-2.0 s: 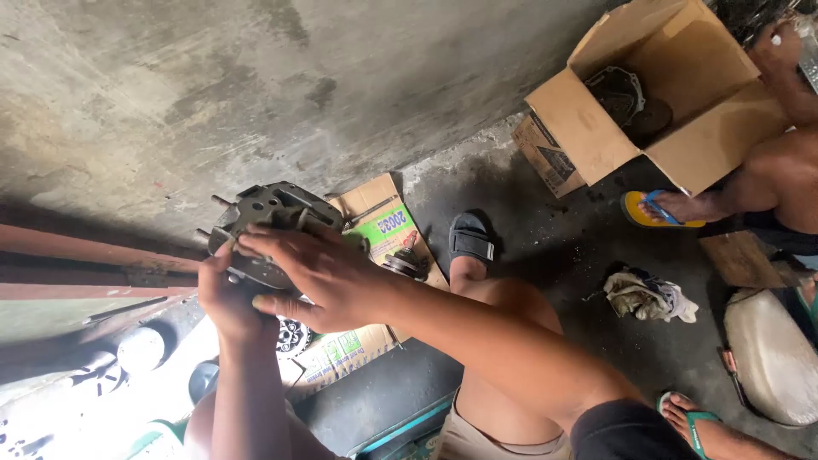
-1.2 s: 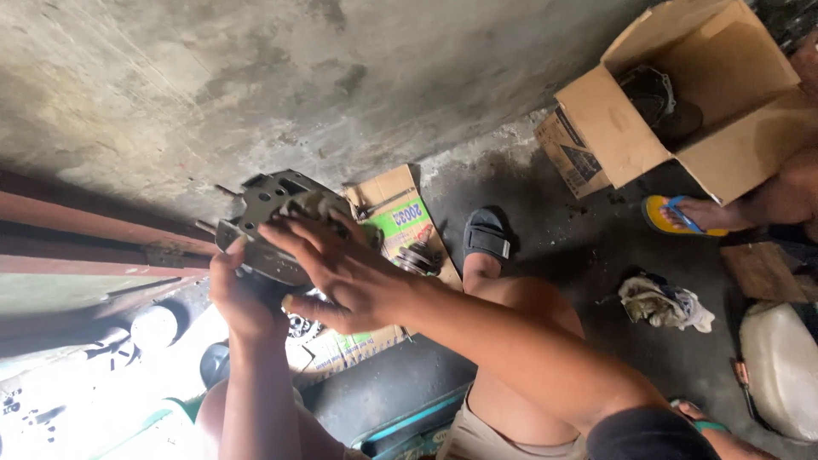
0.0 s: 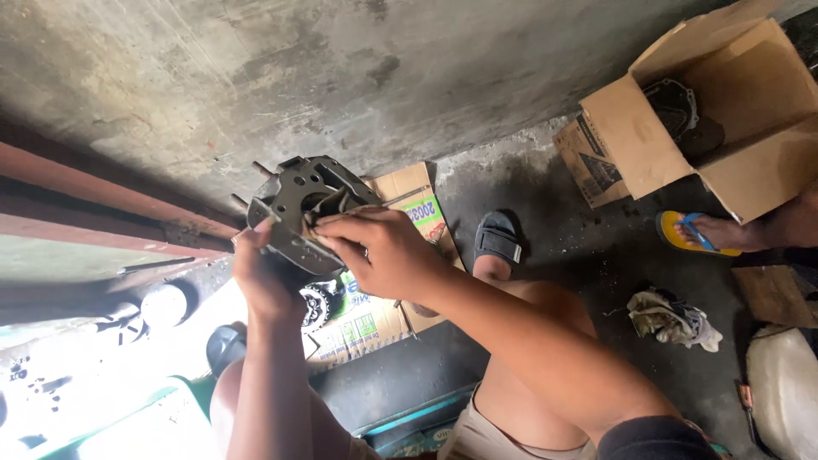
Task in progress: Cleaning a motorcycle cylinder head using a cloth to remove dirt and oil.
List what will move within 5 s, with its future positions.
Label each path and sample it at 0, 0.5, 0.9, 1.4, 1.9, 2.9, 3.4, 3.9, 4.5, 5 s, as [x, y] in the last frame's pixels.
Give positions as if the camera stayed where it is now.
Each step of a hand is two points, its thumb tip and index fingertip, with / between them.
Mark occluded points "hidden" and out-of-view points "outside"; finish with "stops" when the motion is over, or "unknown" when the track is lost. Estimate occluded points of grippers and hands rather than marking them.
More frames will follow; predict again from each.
grey metal cylinder head: [308, 215] [307, 217] [318, 226] [321, 222] [334, 232] [328, 230] [326, 232] [329, 235] [311, 224] [325, 234]
small brownish oily cloth: [332, 210] [339, 201] [337, 169] [359, 181] [363, 165] [366, 169] [365, 171] [372, 179] [354, 174] [367, 154]
left hand: [269, 219]/[289, 213] [268, 224]/[286, 198] [278, 241]/[284, 199] [274, 244]/[269, 226] [295, 253]/[287, 216] [298, 251]/[278, 220] [290, 247]/[277, 217] [310, 255]/[281, 221] [267, 253]/[264, 226] [287, 260]/[277, 223]
right hand: [325, 237]/[315, 237] [337, 226]/[324, 217] [352, 198]/[335, 173] [360, 193]/[355, 190] [358, 183]/[365, 167] [364, 194]/[372, 167] [355, 179]/[374, 182] [367, 197]/[375, 183] [368, 205]/[356, 169] [350, 173]/[368, 155]

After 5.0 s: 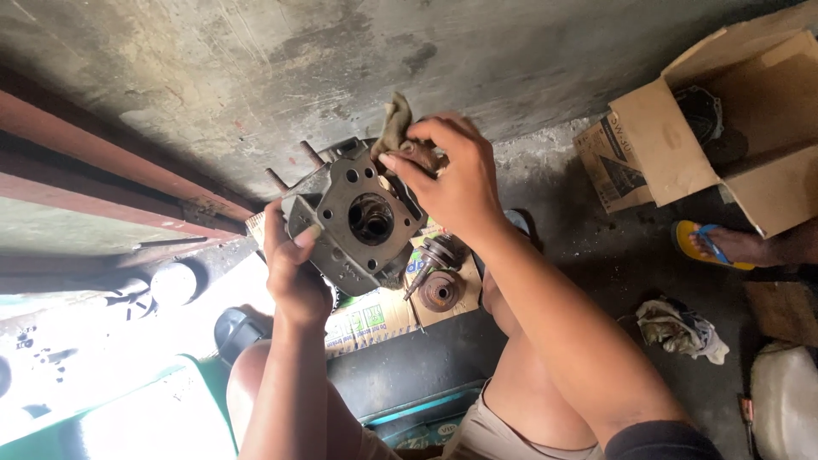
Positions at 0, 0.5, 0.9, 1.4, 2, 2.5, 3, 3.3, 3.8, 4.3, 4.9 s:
grey metal cylinder head: [353, 217] [324, 210] [308, 207] [312, 205] [333, 217] [343, 217] [351, 217] [354, 208] [361, 223] [358, 225] [368, 230]
small brownish oily cloth: [404, 138] [368, 172] [355, 175] [356, 172] [372, 173] [403, 186] [375, 147] [347, 179] [360, 170] [365, 168] [392, 176]
left hand: [314, 241]/[305, 203] [272, 221]/[285, 188] [242, 238]/[245, 234] [247, 232]/[257, 194] [282, 239]/[285, 196] [322, 227]/[301, 190] [315, 222]/[326, 189] [309, 221]/[309, 190] [334, 233]/[316, 191] [349, 233]/[319, 199] [394, 248]/[329, 196]
right hand: [385, 157]/[405, 139] [369, 194]/[373, 201] [364, 198]/[373, 208] [371, 196]/[374, 206] [373, 185]/[377, 180] [372, 191]/[383, 195] [373, 176]/[371, 179] [333, 238]/[313, 226] [355, 197]/[325, 177] [369, 183]/[347, 172] [392, 181]/[360, 143]

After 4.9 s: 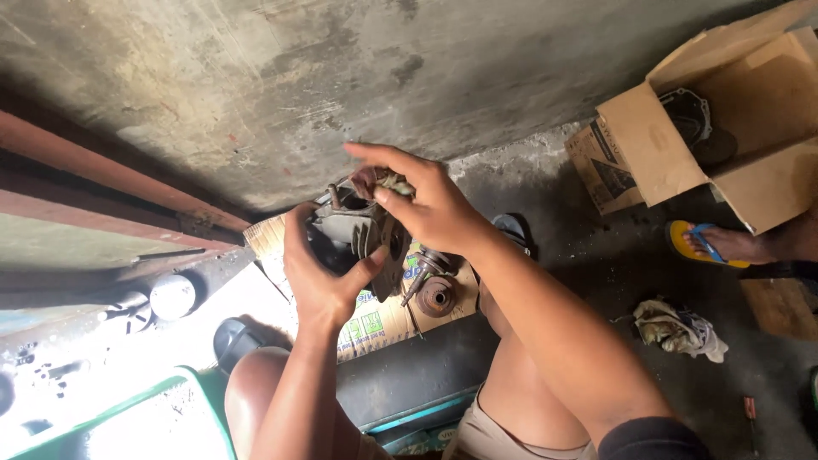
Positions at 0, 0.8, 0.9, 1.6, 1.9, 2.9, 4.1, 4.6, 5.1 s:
grey metal cylinder head: [359, 236] [370, 229] [371, 237] [381, 231] [370, 235] [337, 215] [337, 214] [340, 226] [323, 223]
small brownish oily cloth: [380, 183] [405, 150] [370, 186] [440, 138] [388, 180] [423, 179] [323, 282] [333, 248] [319, 269]
left hand: [385, 253]/[321, 204] [412, 268]/[343, 214] [417, 268]/[350, 216] [406, 267]/[342, 214] [378, 261]/[328, 213] [274, 232]/[297, 184] [272, 224]/[319, 192] [316, 240]/[339, 222] [264, 230]/[304, 212]
right hand: [380, 187]/[348, 151] [392, 144]/[385, 128] [352, 184]/[341, 165] [431, 130]/[417, 119] [400, 174]/[373, 166] [381, 179]/[399, 194] [330, 279]/[331, 268] [354, 237]/[324, 213] [330, 269]/[330, 268]

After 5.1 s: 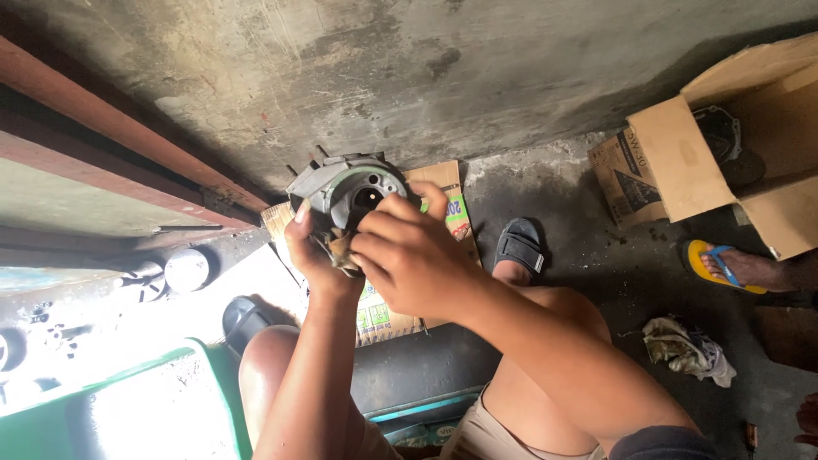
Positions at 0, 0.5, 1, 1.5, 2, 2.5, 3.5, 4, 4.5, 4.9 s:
grey metal cylinder head: [349, 207] [332, 203] [324, 200] [312, 201] [315, 202] [318, 197] [318, 200] [317, 201] [326, 206] [333, 210]
small brownish oily cloth: [343, 252] [336, 227] [336, 231] [368, 188] [336, 241] [334, 234] [353, 196] [339, 230] [379, 203] [381, 194]
left hand: [291, 209]/[332, 195] [277, 212]/[312, 185] [251, 213]/[280, 185] [243, 207]/[279, 175] [251, 214]/[289, 174] [248, 207]/[291, 171] [248, 207]/[294, 169] [244, 198]/[292, 166] [257, 196]/[303, 164] [265, 203]/[312, 170]
right hand: [354, 253]/[354, 252] [350, 269]/[353, 270] [339, 259]/[327, 259] [378, 222]/[368, 216] [355, 244]/[330, 245] [345, 245]/[337, 241] [366, 207]/[361, 201] [358, 234]/[342, 231] [394, 191]/[381, 183] [394, 198]/[388, 201]

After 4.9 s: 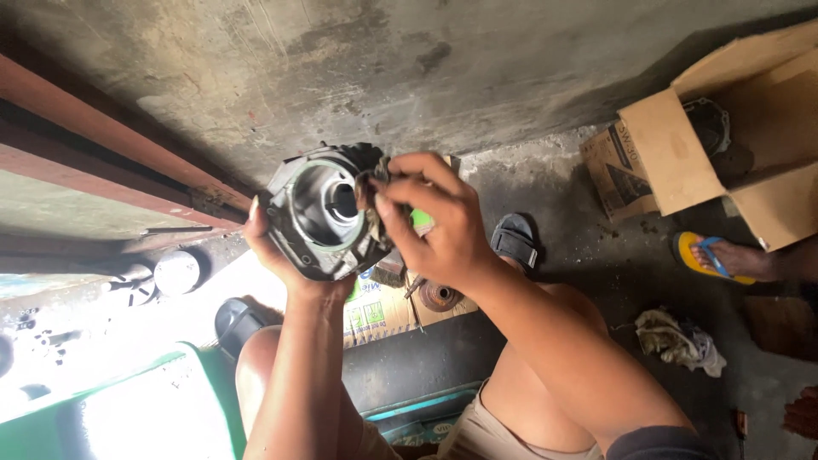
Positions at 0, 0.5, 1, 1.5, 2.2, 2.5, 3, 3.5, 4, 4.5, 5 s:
grey metal cylinder head: [325, 212] [350, 230] [365, 231] [345, 222] [324, 205] [324, 206] [323, 208] [329, 205] [318, 203] [323, 204] [330, 205]
small brownish oily cloth: [373, 195] [387, 194] [384, 198] [382, 178] [391, 199] [388, 191] [395, 199] [384, 183] [370, 190] [398, 193] [388, 170]
left hand: [255, 206]/[302, 171] [286, 222]/[319, 203] [303, 221]/[353, 192] [285, 212]/[347, 184] [297, 216]/[336, 193] [284, 222]/[324, 195] [274, 231]/[315, 201] [273, 230]/[314, 199] [244, 207]/[311, 159] [247, 208]/[313, 162] [232, 199]/[309, 157]
right hand: [386, 199]/[380, 203] [398, 181]/[387, 181] [399, 188]/[368, 187] [397, 185]/[381, 179] [406, 198]/[395, 189] [370, 213]/[376, 154] [381, 213]/[372, 173] [385, 190]/[378, 201] [370, 206]/[352, 184] [369, 194]/[379, 180] [387, 176]/[368, 162]

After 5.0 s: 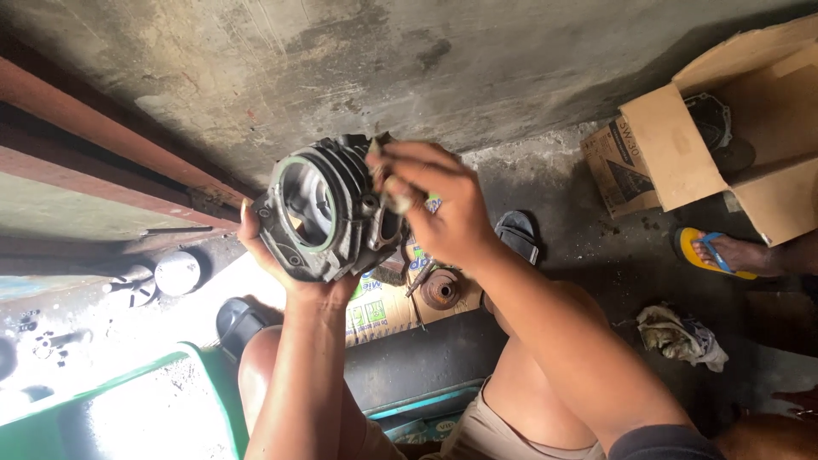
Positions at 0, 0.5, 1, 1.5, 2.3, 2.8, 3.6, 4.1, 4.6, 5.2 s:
grey metal cylinder head: [329, 210] [317, 201] [318, 199] [312, 197] [323, 199] [322, 199] [322, 208] [318, 210] [340, 204] [369, 180]
small brownish oily cloth: [386, 175] [366, 196] [349, 210] [342, 230] [339, 236] [354, 205] [385, 163] [404, 170] [420, 167] [442, 156]
left hand: [229, 206]/[307, 161] [272, 210]/[319, 180] [264, 223]/[308, 192] [248, 232]/[295, 200] [250, 231]/[295, 199] [250, 228]/[293, 197] [265, 216]/[305, 188] [268, 215]/[307, 188] [243, 185]/[312, 150] [260, 188]/[270, 157]
right hand: [386, 181]/[366, 167] [355, 226]/[347, 220] [344, 236]/[346, 220] [336, 256]/[332, 254] [325, 261]/[320, 258] [348, 218]/[346, 220] [394, 185]/[388, 176] [417, 179]/[400, 183] [359, 242]/[391, 171] [375, 196]/[424, 155]

